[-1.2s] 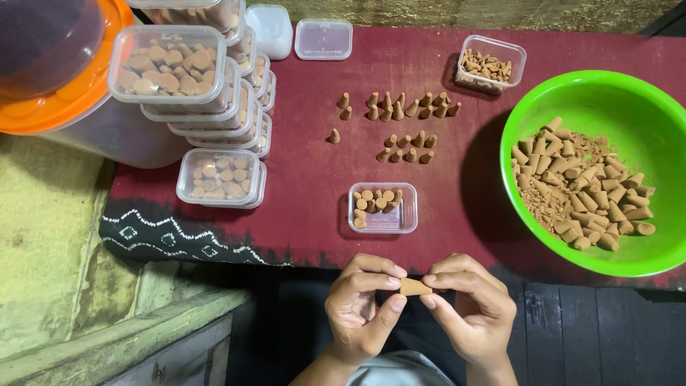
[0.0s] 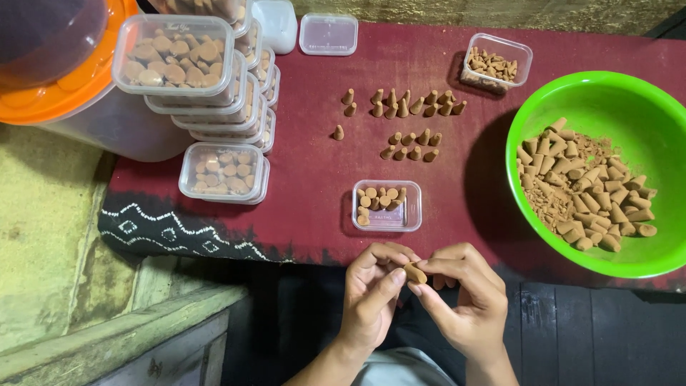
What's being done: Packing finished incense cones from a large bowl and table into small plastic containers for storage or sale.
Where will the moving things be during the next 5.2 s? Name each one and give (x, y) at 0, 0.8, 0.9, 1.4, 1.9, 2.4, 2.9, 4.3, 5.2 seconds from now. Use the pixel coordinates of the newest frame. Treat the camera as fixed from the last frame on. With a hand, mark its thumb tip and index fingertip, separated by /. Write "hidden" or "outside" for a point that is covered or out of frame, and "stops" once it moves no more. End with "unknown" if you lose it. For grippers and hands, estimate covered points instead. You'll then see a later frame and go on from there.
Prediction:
brown incense cone: (415, 274) (421, 205) (417, 204) (412, 199) (402, 201) stops
left hand: (400, 273)/(404, 264) (321, 227)/(327, 215) (320, 226)/(325, 214) (311, 226)/(316, 214) (340, 214)/(338, 206) (345, 213)/(343, 208) stops
right hand: (410, 280)/(419, 268) (418, 210)/(427, 206) (413, 207)/(422, 206) (414, 205)/(406, 195) (409, 207)/(410, 203) (407, 206)/(412, 207) (408, 210)/(411, 209) (416, 206)/(419, 200) (411, 212)/(411, 207)

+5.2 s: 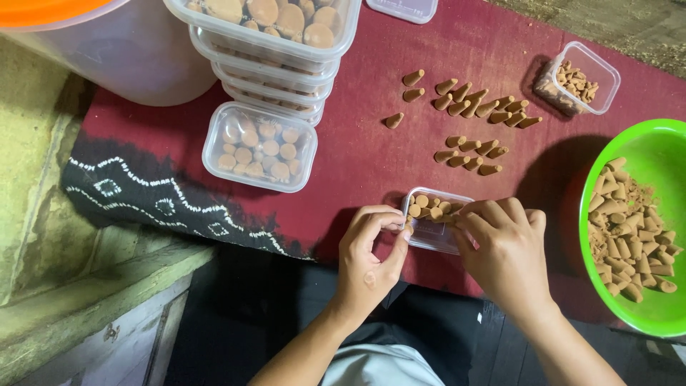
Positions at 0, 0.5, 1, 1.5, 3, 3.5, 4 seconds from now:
brown incense cone: (448, 219) (448, 218) (449, 217) (454, 216) (463, 214) stops
left hand: (406, 228)/(404, 224) (406, 227)/(404, 223) (403, 226)/(403, 222) (399, 225)/(403, 217) (428, 128)/(432, 113) (450, 105)/(459, 90) (456, 114)/(461, 99)
right hand: (457, 230)/(460, 226) (457, 224)/(457, 225) (460, 227)/(457, 222) (462, 223)/(465, 218) (462, 126)/(473, 117) (474, 110)/(478, 102) (488, 114)/(489, 109)

